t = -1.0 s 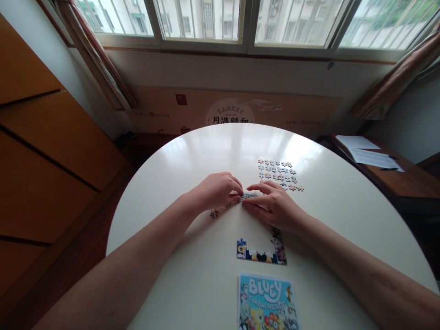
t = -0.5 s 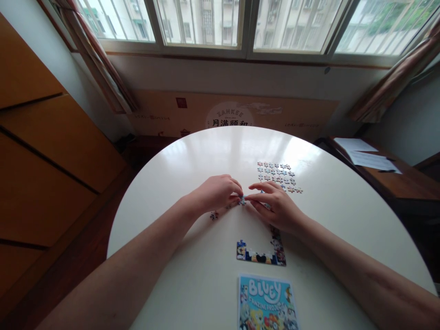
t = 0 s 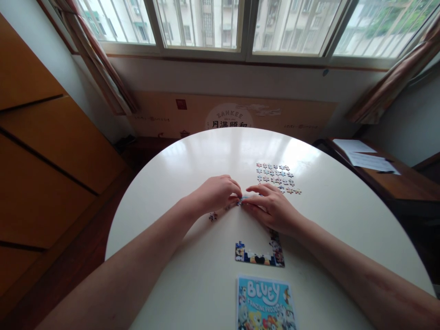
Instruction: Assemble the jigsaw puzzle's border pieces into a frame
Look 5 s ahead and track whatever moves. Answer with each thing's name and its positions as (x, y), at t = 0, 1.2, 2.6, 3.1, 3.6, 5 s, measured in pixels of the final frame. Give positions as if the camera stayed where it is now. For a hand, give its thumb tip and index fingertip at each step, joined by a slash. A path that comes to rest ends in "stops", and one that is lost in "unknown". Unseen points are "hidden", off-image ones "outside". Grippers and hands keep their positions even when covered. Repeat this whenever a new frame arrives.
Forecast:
pale blue edge puzzle piece: hidden (227, 207) (227, 207) (227, 207) (229, 206) (241, 208)
left hand: (238, 199)/(242, 202) (212, 162)/(219, 165) (211, 171)/(217, 178) (224, 209)/(225, 205) (223, 207)/(223, 208) (235, 201)/(236, 204)
right hand: (248, 206)/(240, 204) (279, 189)/(270, 193) (276, 189)/(269, 193) (275, 189)/(268, 192) (272, 193)/(263, 197) (250, 210)/(244, 212)

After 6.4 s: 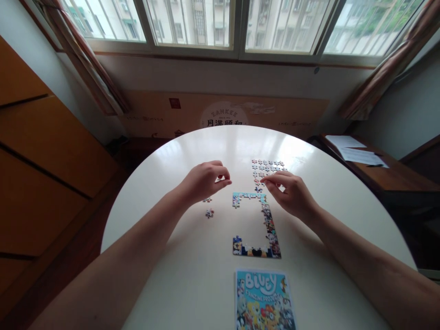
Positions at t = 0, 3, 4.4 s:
left hand: (229, 182)/(226, 185) (212, 168)/(210, 179) (205, 201)/(207, 203)
right hand: (267, 183)/(259, 185) (284, 185)/(274, 187) (266, 188)/(258, 190)

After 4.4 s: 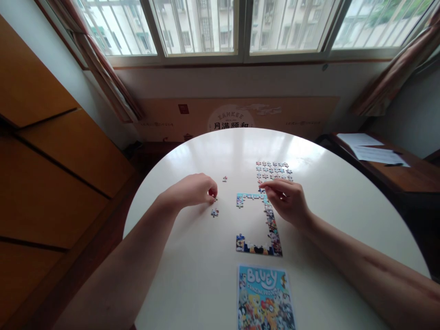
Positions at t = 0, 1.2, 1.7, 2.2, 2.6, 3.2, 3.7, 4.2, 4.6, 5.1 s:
multicolored edge puzzle piece: (214, 199) (230, 200) (239, 209) stops
left hand: (211, 200)/(213, 202) (222, 203)/(224, 204) (233, 209)/(236, 210) (231, 201)/(234, 203) (237, 204)/(244, 204) (236, 207)/(242, 208) (237, 206)/(241, 208) (238, 206)/(242, 207) (237, 203)/(243, 208) (240, 198)/(242, 203)
right hand: (268, 188)/(260, 190) (262, 197)/(254, 199) (247, 208)/(243, 209) (247, 213)/(244, 215) (247, 216)/(243, 217) (247, 217)/(243, 218) (247, 213)/(243, 214) (248, 210)/(241, 212) (252, 208)/(246, 211) (256, 206)/(250, 210)

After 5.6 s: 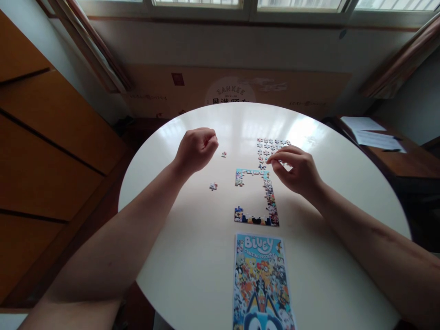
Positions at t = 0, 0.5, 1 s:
left hand: (214, 139)/(207, 151) (205, 137)/(206, 154) (191, 139)/(192, 147)
right hand: (274, 162)/(267, 167) (278, 158)/(276, 175) (285, 159)/(285, 181)

